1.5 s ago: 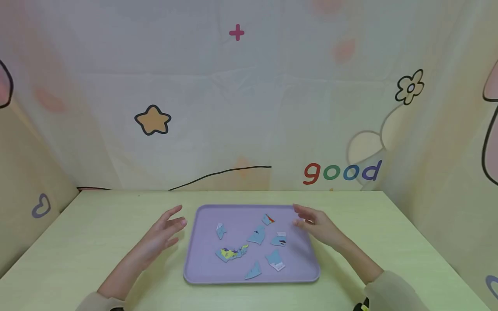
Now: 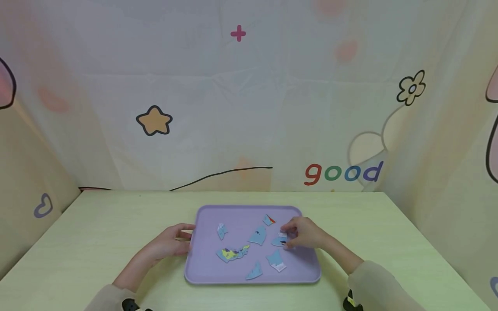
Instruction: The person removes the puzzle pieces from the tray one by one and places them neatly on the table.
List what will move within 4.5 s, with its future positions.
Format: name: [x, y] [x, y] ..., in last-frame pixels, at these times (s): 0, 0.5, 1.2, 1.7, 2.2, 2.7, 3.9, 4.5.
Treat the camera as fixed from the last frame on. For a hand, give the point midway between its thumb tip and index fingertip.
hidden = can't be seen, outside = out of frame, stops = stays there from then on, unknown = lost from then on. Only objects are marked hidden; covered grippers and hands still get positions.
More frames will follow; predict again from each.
blue puzzle piece with dark mark and white corner: [280, 240] [280, 240] [279, 238] [285, 229] [305, 217] [317, 216] [317, 221] [317, 221]
right hand: [283, 233] [283, 233] [283, 233] [287, 225] [306, 214] [317, 213] [318, 217] [313, 220]

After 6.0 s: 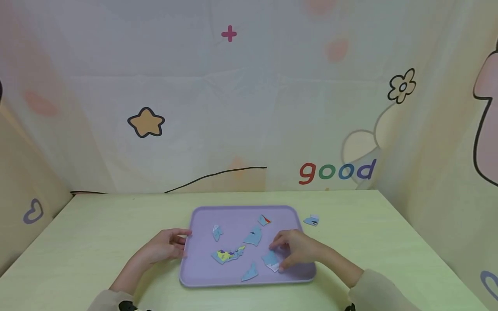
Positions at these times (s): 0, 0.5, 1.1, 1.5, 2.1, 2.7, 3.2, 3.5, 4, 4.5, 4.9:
blue puzzle piece with white edge: [272, 261] [271, 260] [271, 259] [274, 253] [292, 237] [315, 227] [324, 225] [326, 226] stops
right hand: [276, 252] [274, 253] [276, 253] [279, 247] [295, 233] [315, 224] [325, 222] stops

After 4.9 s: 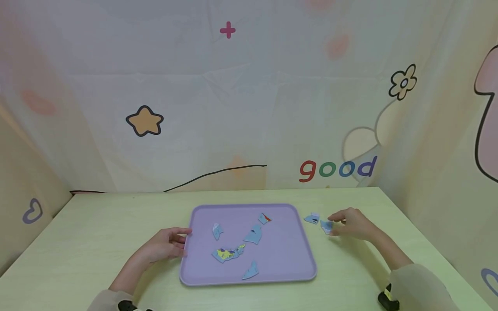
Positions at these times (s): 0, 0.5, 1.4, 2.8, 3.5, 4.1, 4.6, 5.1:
plain blue triangular puzzle piece: [251, 272] [251, 272] [251, 272] [249, 271] [257, 260] [295, 242] [318, 238] [323, 242]
right hand: [325, 222] [302, 227] [260, 253] [255, 261] [265, 248] [299, 235] [322, 232] [325, 235]

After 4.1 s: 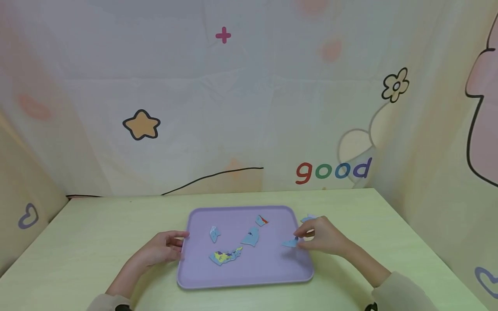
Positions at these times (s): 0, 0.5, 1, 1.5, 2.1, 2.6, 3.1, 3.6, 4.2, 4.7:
plain blue triangular puzzle piece: [292, 244] [315, 239] [320, 243] stops
right hand: [296, 236] [318, 233] [322, 236] [321, 238] [310, 232] [288, 228] [263, 227] [255, 229] stops

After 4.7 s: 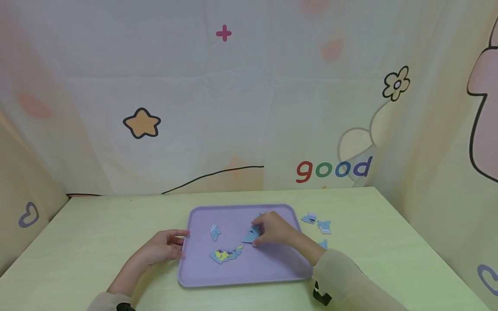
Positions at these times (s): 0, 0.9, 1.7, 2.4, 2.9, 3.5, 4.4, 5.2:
blue puzzle piece with small dark dash: [251, 235] [269, 231] [313, 226] [338, 232] [341, 235] stops
right hand: [255, 229] [272, 225] [312, 221] [335, 227] [338, 230] [337, 232] [311, 219] [267, 214]

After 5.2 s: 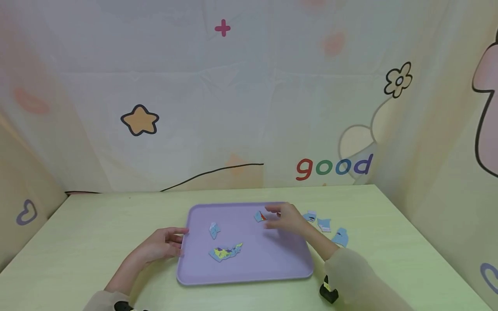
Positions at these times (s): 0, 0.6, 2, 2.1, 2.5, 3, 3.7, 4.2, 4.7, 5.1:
blue puzzle piece with red stripe: [260, 216] [260, 216] [266, 218] [268, 220] [282, 223] [306, 227] [312, 230] stops
right hand: [267, 212] [260, 212] [267, 213] [269, 214] [283, 217] [304, 223] [310, 224] [307, 226] [308, 223] [294, 226]

